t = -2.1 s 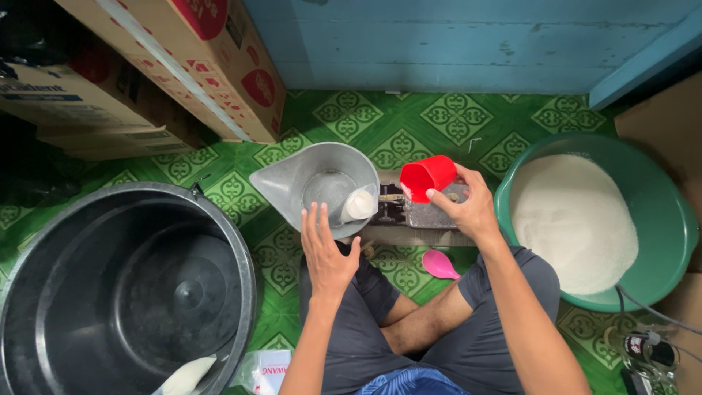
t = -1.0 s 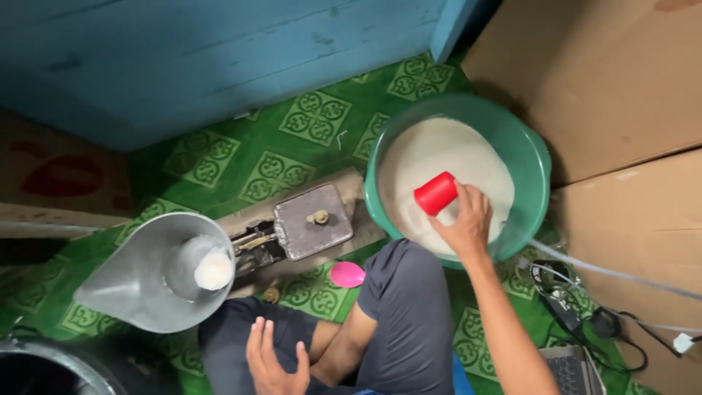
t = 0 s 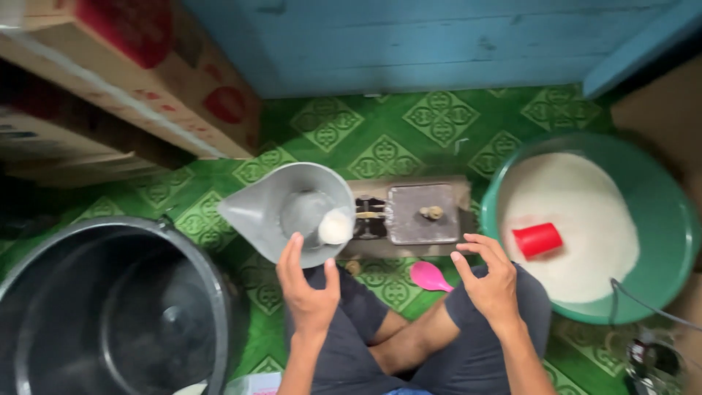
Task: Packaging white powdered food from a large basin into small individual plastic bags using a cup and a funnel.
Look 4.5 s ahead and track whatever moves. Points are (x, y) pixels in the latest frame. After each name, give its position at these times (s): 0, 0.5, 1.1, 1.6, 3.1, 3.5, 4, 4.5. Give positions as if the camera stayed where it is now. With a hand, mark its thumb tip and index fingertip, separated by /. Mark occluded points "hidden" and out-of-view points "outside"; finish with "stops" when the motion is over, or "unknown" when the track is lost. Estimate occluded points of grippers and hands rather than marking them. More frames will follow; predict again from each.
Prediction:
small plastic bag of white powder: (336, 227) (336, 229) (344, 227) (339, 225) (209, 361) (191, 354) (225, 329) (217, 337)
left hand: (329, 264)/(300, 239) (329, 244)/(302, 218) (327, 243)/(306, 210) (317, 244)/(296, 211) outside outside (190, 358)/(195, 354) (185, 366)/(190, 364)
right hand: (458, 259)/(464, 246) (386, 213)/(387, 206) (343, 225)/(347, 211) (338, 221)/(339, 218) outside/(174, 387) (263, 366)/(263, 357) (276, 350)/(279, 339) (214, 344)/(219, 335)

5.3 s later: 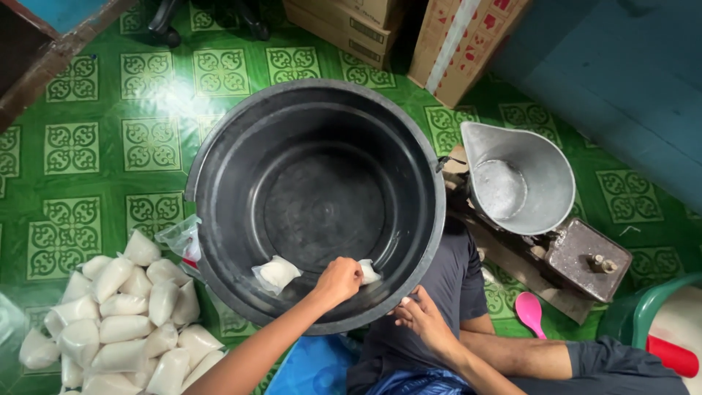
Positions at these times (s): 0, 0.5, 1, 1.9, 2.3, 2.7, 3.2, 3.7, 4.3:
small plastic bag of white powder: (366, 271) (368, 274) (366, 288) stops
large black plastic tub: (318, 205) (324, 207) (443, 206) stops
small brass scale weights: (602, 263) (602, 263) (602, 263) (602, 263) (602, 263) (602, 263) (602, 263) (602, 282) (514, 350)
left hand: (353, 279)/(358, 279) (366, 281)/(366, 267) (476, 299)/(475, 277) (547, 337)/(553, 319) (514, 330)/(519, 318) (517, 330)/(519, 319) (517, 329)/(518, 317) (516, 325)/(519, 315) (519, 321)/(538, 339)
right hand: (407, 300)/(399, 290) (410, 307)/(401, 293) (474, 330)/(468, 317) (610, 394)/(607, 377) (598, 394)/(601, 378) (584, 375)/(589, 362) (649, 302)/(675, 283) (635, 292)/(638, 283) (562, 369)/(560, 354)

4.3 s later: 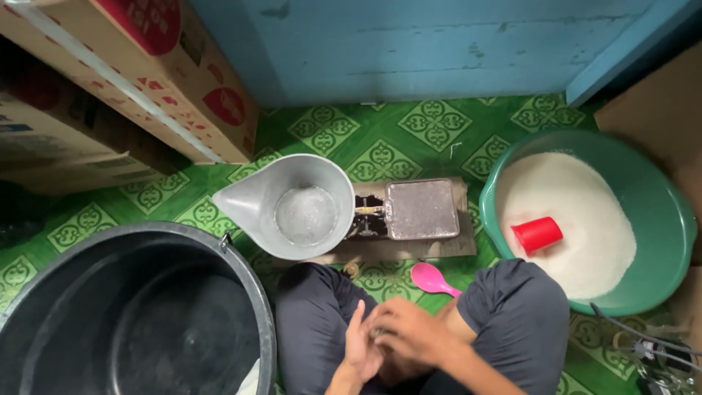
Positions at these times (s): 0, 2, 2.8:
small brass scale weights: (377, 331) (334, 344) (338, 344)
left hand: (361, 305)/(387, 305) (333, 341)/(347, 334) (337, 323)/(352, 316)
right hand: (382, 334)/(374, 323) (457, 199)/(455, 178) (456, 201)/(456, 180)

